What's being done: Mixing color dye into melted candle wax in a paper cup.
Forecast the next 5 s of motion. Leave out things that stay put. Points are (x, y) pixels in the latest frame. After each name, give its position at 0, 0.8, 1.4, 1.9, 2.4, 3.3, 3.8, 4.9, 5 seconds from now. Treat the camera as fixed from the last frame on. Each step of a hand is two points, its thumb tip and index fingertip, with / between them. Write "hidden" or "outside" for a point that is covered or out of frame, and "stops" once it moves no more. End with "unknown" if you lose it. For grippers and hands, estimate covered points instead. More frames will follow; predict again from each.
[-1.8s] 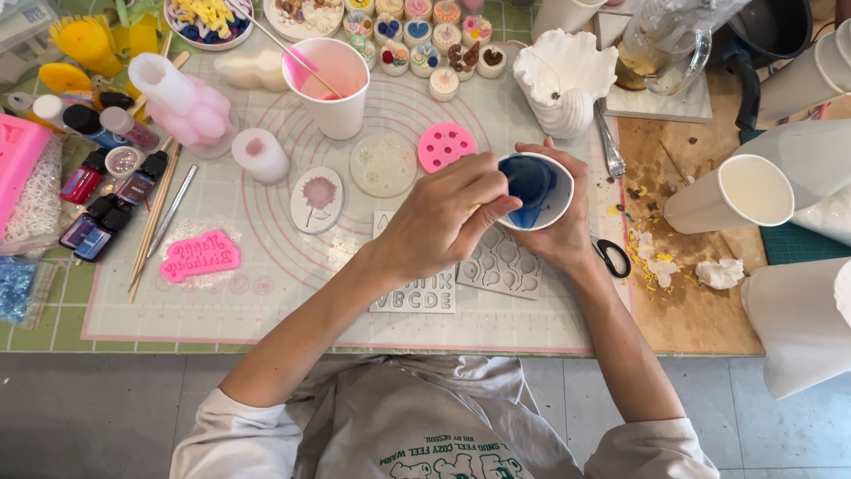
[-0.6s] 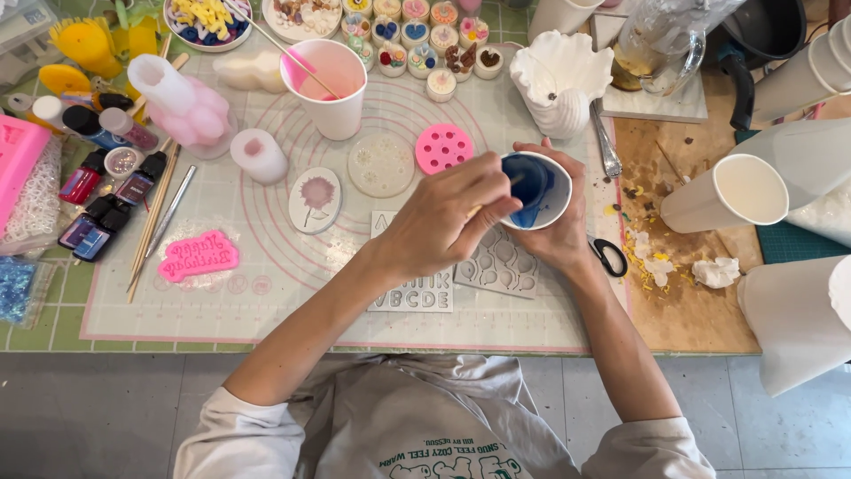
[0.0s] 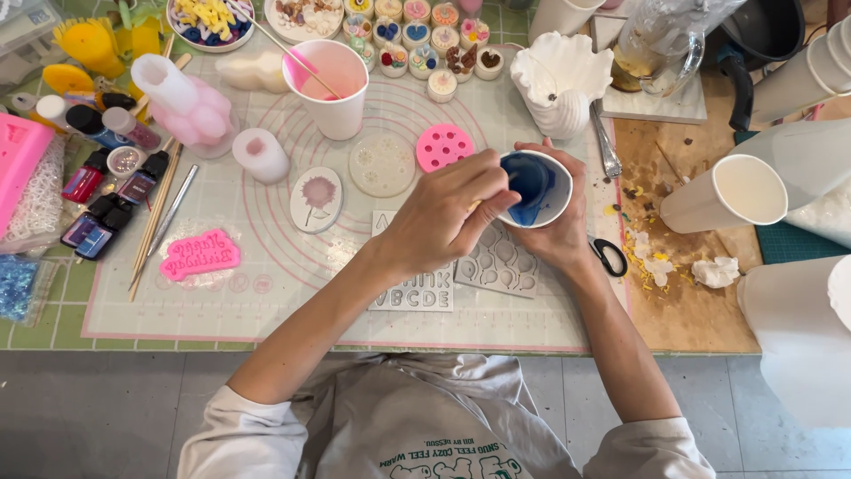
wooden stirring stick: (476, 202) (476, 209) (483, 227) (494, 211) (468, 205) (460, 197) (468, 205) (465, 214) (478, 208)
left hand: (518, 205)/(497, 199) (518, 209)/(498, 201) (525, 224)/(500, 217) (514, 219)/(493, 215) (494, 207)/(475, 214) (497, 194)/(480, 198) (508, 202)/(487, 202) (508, 215)/(486, 211) (507, 211)/(485, 209)
right hand: (489, 208)/(540, 153) (488, 209)/(538, 153) (498, 206)/(565, 162) (492, 206)/(553, 159) (492, 213)/(527, 153) (484, 211)/(536, 150) stops

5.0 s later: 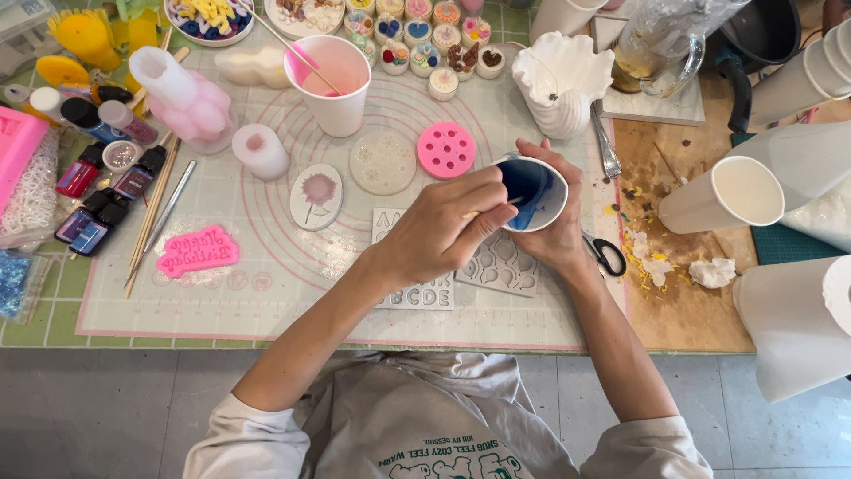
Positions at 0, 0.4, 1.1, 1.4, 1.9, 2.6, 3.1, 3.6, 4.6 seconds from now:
paper cup of blue wax: (531, 194) (532, 193) (537, 189) (531, 174) (538, 161) (529, 167) stops
wooden stirring stick: (489, 208) (471, 204) (498, 188) (479, 170) (509, 82) stops
blue-label dye bottle: (92, 233) (92, 233) (92, 233) (92, 233) (92, 233) (88, 228) (90, 235) (364, 230) (521, 151)
black dye bottle cap: (114, 213) (114, 213) (114, 213) (114, 213) (114, 213) (112, 205) (113, 207) (411, 223) (567, 142)
left hand: (513, 211)/(490, 208) (509, 201)/(489, 200) (514, 189)/(498, 190) (497, 171)/(482, 158) (217, 206)/(207, 191) (112, 244)/(69, 218) (117, 240)/(71, 231) (372, 236)/(361, 212) (512, 144)/(514, 154)
right hand: (488, 209)/(541, 156) (486, 207)/(539, 154) (488, 209)/(546, 152) (490, 202)/(548, 143) (512, 198)/(604, 131) (556, 198)/(566, 174) (433, 225)/(434, 219) (432, 223)/(453, 224) (583, 148)/(587, 133)

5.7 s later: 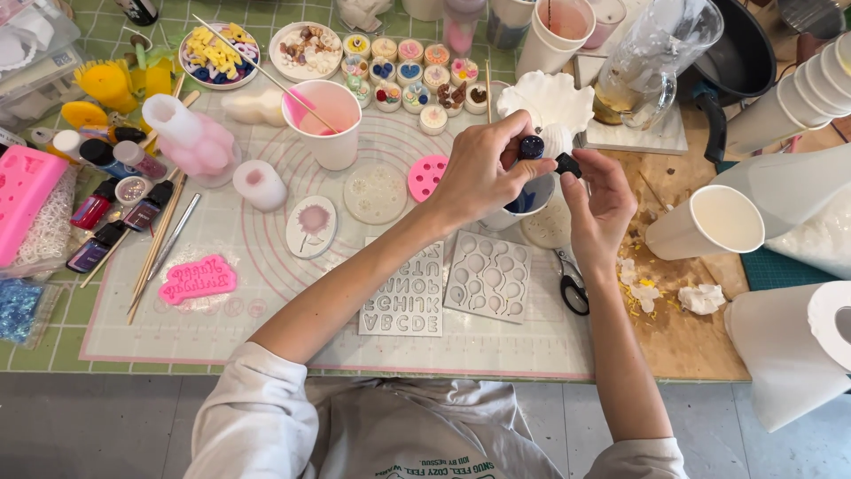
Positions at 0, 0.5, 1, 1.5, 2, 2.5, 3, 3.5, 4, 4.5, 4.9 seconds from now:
paper cup of blue wax: (523, 200) (523, 200) (523, 200) (523, 200) (523, 200) (511, 205) (514, 217) stops
wooden stirring stick: (488, 93) (488, 93) (488, 93) (488, 93) (488, 93) (478, 176) (454, 239) (463, 256) (464, 237) (456, 236) (451, 225)
blue-label dye bottle: (531, 149) (506, 150) (481, 185) (429, 228) (120, 251) (140, 244) stops
black dye bottle cap: (568, 165) (541, 170) (521, 199) (469, 229) (143, 231) (163, 227) stops
left hand: (554, 166)/(520, 150) (515, 158)/(518, 141) (494, 200)/(496, 175) (450, 239)/(446, 215) (145, 251)/(119, 240) (460, 212)/(444, 168) (492, 230)/(481, 220) (492, 256)/(487, 244) (494, 247)/(486, 236) (489, 236)/(476, 229) (488, 234)/(474, 227)
right hand: (565, 176)/(579, 153) (538, 183)/(553, 157) (617, 193)/(560, 145) (481, 230)/(481, 217) (521, 214)/(596, 143) (489, 229)/(522, 173) (486, 240)/(507, 184) (488, 242)/(514, 189) (483, 245)/(513, 189) stops

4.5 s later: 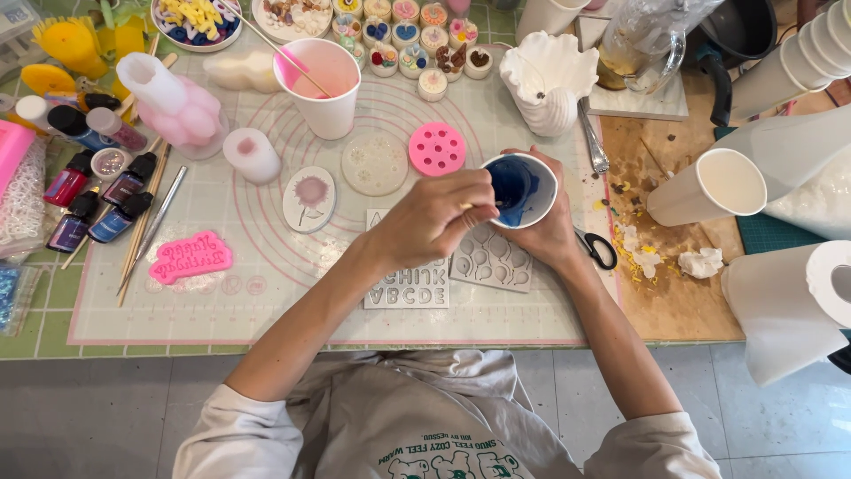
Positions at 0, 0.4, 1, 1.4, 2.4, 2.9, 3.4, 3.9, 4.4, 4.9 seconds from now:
wooden stirring stick: (467, 208) (461, 195) (460, 177) (466, 179) (469, 197) (472, 201) (468, 203) (466, 201) (466, 194) (465, 190)

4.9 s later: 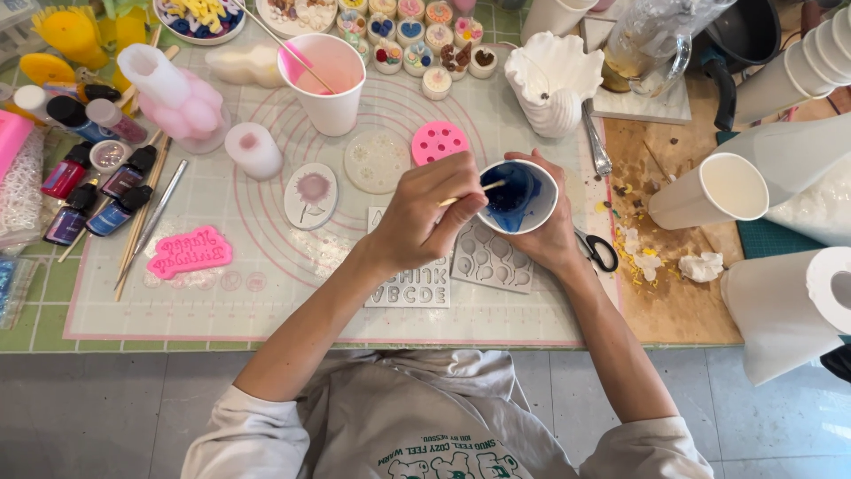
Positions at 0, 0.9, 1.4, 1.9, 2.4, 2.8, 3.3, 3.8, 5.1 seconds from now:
wooden stirring stick: (472, 193) (488, 205) (484, 197) (490, 203) (480, 209) (473, 215) (473, 197) (484, 206) (499, 244)
left hand: (489, 197)/(471, 199) (506, 214)/(487, 209) (505, 214)/(487, 209) (503, 211)/(485, 207) (505, 216)/(488, 208) (502, 218)/(483, 211) (495, 212)/(472, 206) (496, 223)/(479, 214) (518, 250)/(503, 237)
right hand: (482, 216)/(511, 166) (481, 218)/(512, 164) (482, 217)/(515, 163) (484, 213)/(526, 155) (483, 214)/(524, 156) (482, 216)/(521, 159) (481, 216)/(513, 163) (481, 218)/(518, 160) (487, 224)/(531, 157)

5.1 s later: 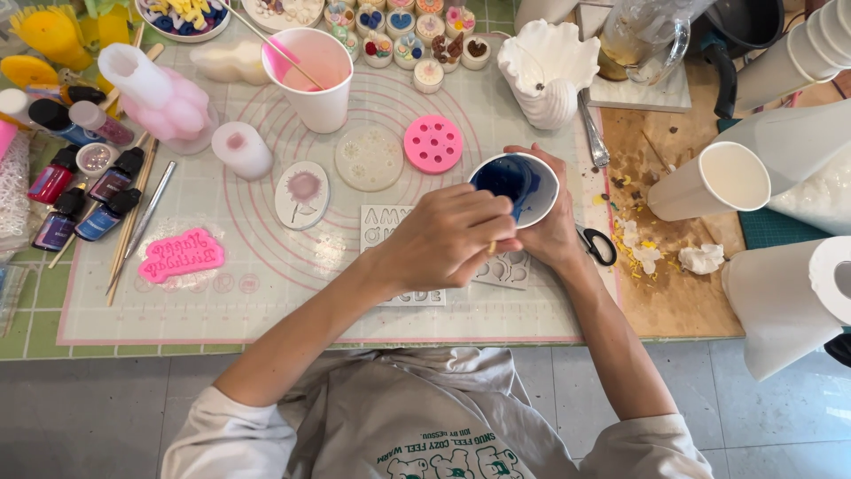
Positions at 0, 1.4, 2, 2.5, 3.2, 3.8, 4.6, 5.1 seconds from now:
wooden stirring stick: (493, 242) (502, 194) (482, 201) (478, 183) (480, 182) (475, 187) (479, 223) (475, 196)
left hand: (513, 247)/(497, 235) (525, 209)/(517, 193) (506, 207)/(496, 193) (499, 197)/(486, 185) (497, 202)/(482, 193) (495, 204)/(477, 197) (502, 223)/(484, 212) (496, 211)/(473, 204)
right hand: (482, 220)/(526, 150) (481, 210)/(521, 150) (481, 209)/(515, 153) (481, 209)/(511, 157) (481, 210)/(514, 154) (481, 212)/(508, 162) stops

